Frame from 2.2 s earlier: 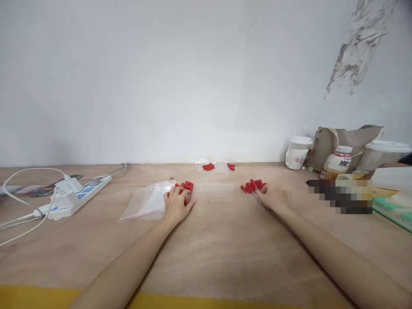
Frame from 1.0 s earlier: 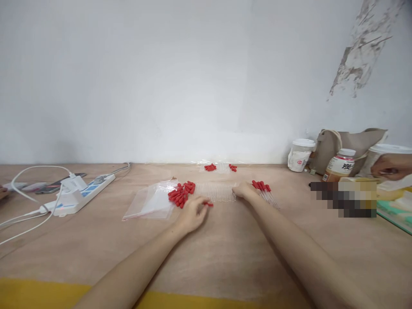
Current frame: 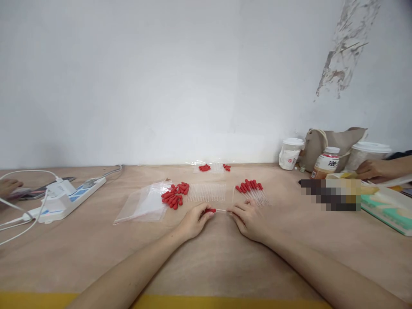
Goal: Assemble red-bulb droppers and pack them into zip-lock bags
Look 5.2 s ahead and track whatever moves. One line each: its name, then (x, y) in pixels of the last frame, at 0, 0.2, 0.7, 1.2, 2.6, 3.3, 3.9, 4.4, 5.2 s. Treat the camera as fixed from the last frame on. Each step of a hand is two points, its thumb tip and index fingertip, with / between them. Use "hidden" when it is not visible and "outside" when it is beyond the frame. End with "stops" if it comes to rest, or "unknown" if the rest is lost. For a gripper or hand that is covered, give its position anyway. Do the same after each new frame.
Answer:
red rubber bulb: (211, 210) (212, 210) (211, 210) (213, 217) (238, 184) stops
red rubber bulb: hidden hidden hidden hidden hidden hidden hidden (192, 192) (206, 210)
clear glass dropper tube: hidden hidden hidden hidden hidden hidden (232, 187) (231, 202) (219, 212)
left hand: (213, 212)/(215, 214) (214, 212)/(215, 215) (216, 212)/(216, 217) (217, 220)/(219, 221) (209, 215)/(212, 218) (209, 215)/(213, 218) (186, 190)/(183, 194) (187, 193)/(186, 196) (208, 212)/(209, 212)
right hand: (234, 213)/(227, 212) (234, 213)/(228, 211) (232, 214)/(224, 213) (236, 216)/(226, 216) (243, 189)/(247, 195) (236, 191)/(241, 194) (237, 190)/(240, 192) (236, 204)/(238, 207) (229, 214)/(224, 215)

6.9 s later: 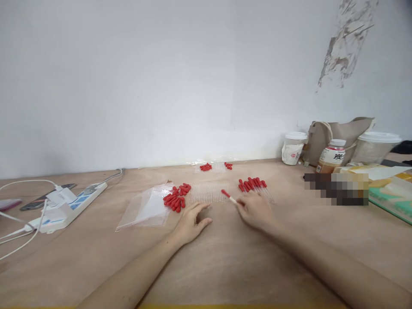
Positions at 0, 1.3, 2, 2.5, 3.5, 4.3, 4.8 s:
red rubber bulb: hidden hidden hidden (208, 208) (210, 217) stops
clear glass dropper tube: hidden (228, 193) (229, 199) (225, 210) (223, 217) stops
left hand: (213, 220)/(214, 206) (202, 211)/(205, 208) (187, 189)/(187, 190) (207, 210)/(208, 207) (215, 218)/(216, 219) (216, 221)/(216, 223) (215, 221)/(217, 220)
right hand: (237, 207)/(237, 211) (230, 188)/(231, 189) (239, 205)/(232, 203) (235, 212)/(230, 214) (233, 217)/(229, 220) (229, 218)/(227, 224) (228, 218)/(226, 222)

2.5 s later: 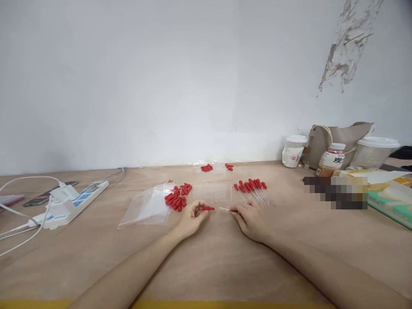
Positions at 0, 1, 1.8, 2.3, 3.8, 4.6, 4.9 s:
red rubber bulb: (209, 208) (210, 216) (210, 219) (210, 217) hidden hidden hidden
clear glass dropper tube: (225, 209) (223, 216) (222, 218) (221, 217) hidden hidden hidden
red rubber bulb: hidden hidden hidden hidden hidden (191, 194) (209, 214)
clear glass dropper tube: hidden hidden hidden hidden hidden (231, 202) (230, 211)
left hand: (208, 210)/(209, 206) (215, 217)/(217, 218) (216, 220)/(216, 222) (216, 220)/(217, 219) (209, 216)/(213, 213) (191, 198)/(189, 198) (209, 219)/(209, 215)
right hand: (235, 212)/(231, 214) (234, 217)/(229, 220) (229, 218)/(227, 223) (228, 218)/(226, 221) (234, 192)/(237, 195) (240, 206)/(238, 207) (244, 211)/(234, 209)

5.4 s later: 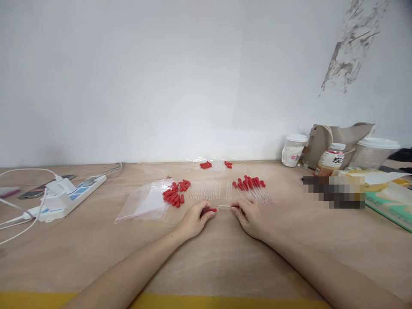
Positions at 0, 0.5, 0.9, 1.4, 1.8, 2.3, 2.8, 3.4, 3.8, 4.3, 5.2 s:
red rubber bulb: (212, 209) (212, 211) (213, 210) (210, 210) (212, 213) (212, 210) (211, 213) (211, 215) (216, 208) (245, 181) hidden
left hand: (214, 212)/(214, 214) (214, 213)/(215, 215) (215, 211)/(218, 214) (214, 211)/(215, 214) (216, 216)/(216, 217) (216, 213)/(217, 214) (217, 216)/(216, 215) (218, 218)/(215, 218) (215, 217)/(216, 204) (212, 217)/(215, 208) (197, 203)/(197, 199)
right hand: (235, 208)/(232, 211) (233, 211)/(230, 214) (232, 209)/(228, 212) (230, 210)/(226, 213) (231, 213)/(229, 218) (229, 211)/(230, 220) (231, 211)/(229, 215) (228, 213)/(228, 218) (234, 205)/(235, 208) (242, 187)/(245, 192) (234, 189)/(236, 192)

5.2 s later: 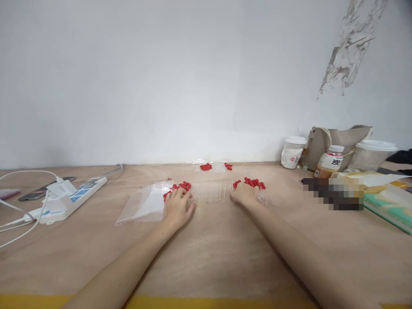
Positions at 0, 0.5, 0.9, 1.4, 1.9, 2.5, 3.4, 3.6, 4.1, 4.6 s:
red rubber bulb: hidden hidden (206, 210) (208, 209) (210, 207) (215, 215) (213, 216) (213, 213) (243, 187) (241, 187)
clear glass dropper tube: hidden (229, 203) (230, 200) (225, 204) (222, 206) (224, 213) (222, 216) (223, 213) (248, 199) (247, 200)
left hand: (198, 205)/(197, 201) (184, 200)/(185, 199) (201, 211)/(203, 212) (210, 210)/(212, 211) (211, 209)/(213, 209) (217, 216)/(221, 219) (218, 218)/(219, 220) (216, 216)/(218, 212) (214, 226)/(218, 212) (214, 225)/(218, 213)
right hand: (234, 191)/(236, 193) (238, 207)/(239, 211) (242, 204)/(236, 204) (236, 207)/(228, 205) (231, 207)/(226, 209) (231, 210)/(225, 212) (228, 216)/(226, 221) (231, 213)/(228, 216) (249, 190)/(248, 193) (244, 189)/(250, 195)

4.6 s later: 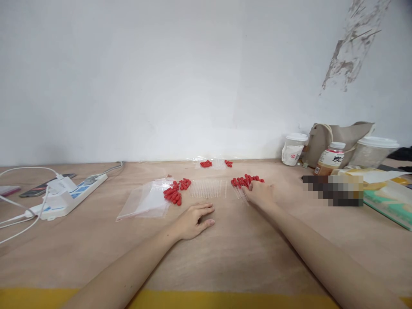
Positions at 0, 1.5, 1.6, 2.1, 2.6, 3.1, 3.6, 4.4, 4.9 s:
red rubber bulb: hidden (191, 195) (201, 202) (207, 207) (211, 207) (214, 208) stops
clear glass dropper tube: hidden (233, 195) (231, 197) (224, 205) (222, 207) (223, 207) (222, 209) stops
left hand: (214, 221)/(217, 209) (189, 195)/(188, 198) (197, 201)/(196, 202) (211, 210)/(211, 212) (214, 208)/(215, 210) (215, 209)/(217, 212) (215, 211)/(217, 213) stops
right hand: (244, 186)/(249, 192) (242, 199)/(237, 198) (240, 201)/(236, 202) (234, 206)/(228, 206) (231, 209)/(222, 204) (232, 207)/(223, 205) (231, 209)/(222, 209) (227, 212)/(227, 218) (230, 211)/(227, 215)

